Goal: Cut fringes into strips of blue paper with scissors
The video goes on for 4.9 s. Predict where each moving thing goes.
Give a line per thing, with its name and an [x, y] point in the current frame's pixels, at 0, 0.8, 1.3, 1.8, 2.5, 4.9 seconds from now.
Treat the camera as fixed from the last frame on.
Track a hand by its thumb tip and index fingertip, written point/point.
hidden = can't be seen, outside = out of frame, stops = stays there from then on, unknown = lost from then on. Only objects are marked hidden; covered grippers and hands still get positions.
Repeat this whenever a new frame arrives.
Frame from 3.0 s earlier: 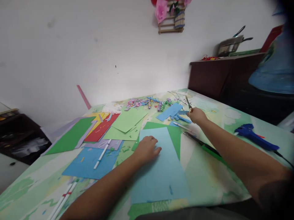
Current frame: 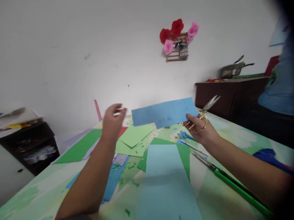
gold-handled scissors: [200, 115] [172, 135] [169, 137] [168, 139] [168, 140] hidden
long blue paper sheet: [164, 113] [142, 110] [150, 113] [150, 114] [150, 115] [146, 110]
left hand: [127, 114]/[128, 111] [154, 115]/[155, 119] [160, 119]/[160, 122] [159, 120]/[160, 124] [159, 121]/[160, 124] [143, 119]/[144, 120]
right hand: [187, 116]/[193, 118] [166, 134]/[171, 140] [162, 137]/[167, 145] [161, 140]/[165, 147] [161, 140]/[166, 148] unknown

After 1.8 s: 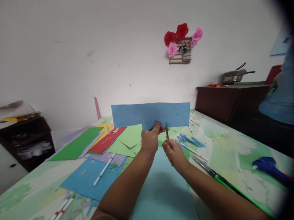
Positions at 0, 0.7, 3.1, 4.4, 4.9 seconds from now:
gold-handled scissors: [168, 142] [168, 142] hidden [165, 144] [163, 145]
long blue paper sheet: [151, 115] [151, 116] [147, 110] [161, 116] [161, 117]
left hand: [160, 121]/[160, 125] [160, 122]/[161, 126] [144, 119]/[145, 121] [154, 126]/[155, 128] [154, 126]/[156, 127]

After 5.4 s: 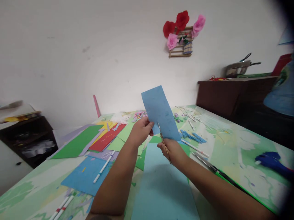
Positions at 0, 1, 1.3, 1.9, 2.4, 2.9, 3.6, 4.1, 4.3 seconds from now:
gold-handled scissors: [163, 141] [167, 139] [167, 140] [167, 139] [168, 139] [166, 140] [194, 121] [189, 121] [186, 126]
long blue paper sheet: [160, 113] [168, 112] [169, 112] [168, 111] [167, 111] [161, 107] [176, 121] [196, 157] [196, 157]
small blue paper strip: hidden [159, 130] [160, 130] [160, 130] [160, 130] [152, 122] [164, 136] [163, 132] [162, 129]
left hand: [154, 123]/[154, 125] [160, 129]/[160, 134] [160, 131]/[160, 135] [161, 131]/[161, 136] [162, 131]/[162, 134] [154, 123]/[155, 124] [166, 135]/[166, 137] [167, 133]/[166, 129] [166, 126]/[166, 128]
right hand: [156, 142]/[161, 151] [161, 138]/[158, 146] [158, 141]/[157, 145] [158, 144]/[157, 145] [158, 144]/[160, 146] [168, 145]/[166, 151] [179, 122]/[184, 124] [183, 126]/[189, 128] [178, 129]/[185, 130]

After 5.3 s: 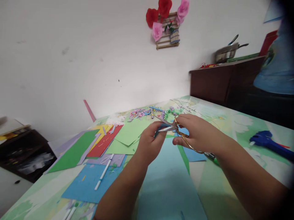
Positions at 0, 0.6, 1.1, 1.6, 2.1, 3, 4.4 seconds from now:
gold-handled scissors: [175, 126] [176, 130] stops
small blue paper strip: [162, 128] [164, 132] [160, 134] [159, 136] [158, 130] [159, 134] [162, 132]
left hand: [164, 128]/[170, 126] [168, 133]/[173, 136] [164, 134]/[171, 138] [167, 137]/[172, 144] [164, 133]/[168, 135] [165, 137]/[168, 142] [166, 134]/[171, 140]
right hand: [170, 142]/[178, 132] [172, 145]/[180, 136] [170, 150]/[179, 137] [172, 150]/[184, 138] [172, 149]/[180, 136] [171, 152]/[186, 139] [172, 151]/[183, 140]

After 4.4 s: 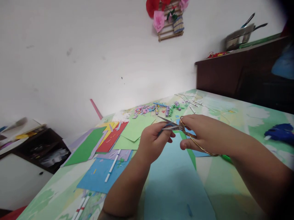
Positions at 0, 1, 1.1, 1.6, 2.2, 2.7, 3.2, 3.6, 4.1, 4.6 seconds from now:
small blue paper strip: [166, 128] [165, 132] [164, 132] [166, 130] [164, 131] [163, 130] [164, 128] [163, 129] [159, 138] [160, 136]
left hand: [170, 129]/[176, 135] [169, 134]/[177, 139] [169, 134]/[176, 140] [169, 132]/[173, 140] [166, 133]/[171, 141] [165, 131]/[168, 139] [164, 131]/[170, 137] [164, 130]/[169, 136] [165, 135]/[165, 143] [165, 132]/[168, 139]
right hand: [177, 146]/[189, 135] [177, 149]/[189, 139] [175, 148]/[188, 138] [176, 146]/[189, 135] [173, 149]/[187, 138] [172, 145]/[187, 136] [175, 151]/[187, 136] [172, 147]/[189, 139] [172, 153]/[190, 138] [173, 143]/[187, 137]

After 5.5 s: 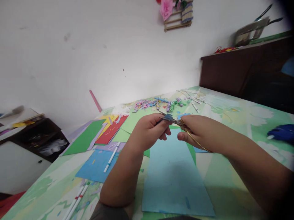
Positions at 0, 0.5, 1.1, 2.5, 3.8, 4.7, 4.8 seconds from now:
gold-handled scissors: [181, 123] [180, 124] [182, 124] [182, 126] [184, 125] [184, 127] [186, 128]
left hand: [170, 121]/[170, 130] [169, 122]/[169, 127] [169, 126]/[171, 134] [169, 129]/[173, 136] [170, 125]/[171, 137] [171, 129]/[173, 135] [171, 128]/[173, 135]
right hand: [174, 133]/[186, 134] [174, 133]/[189, 132] [178, 136]/[188, 132] [175, 140]/[191, 139] [177, 140]/[192, 134] [176, 145]/[195, 137] [177, 146]/[196, 137]

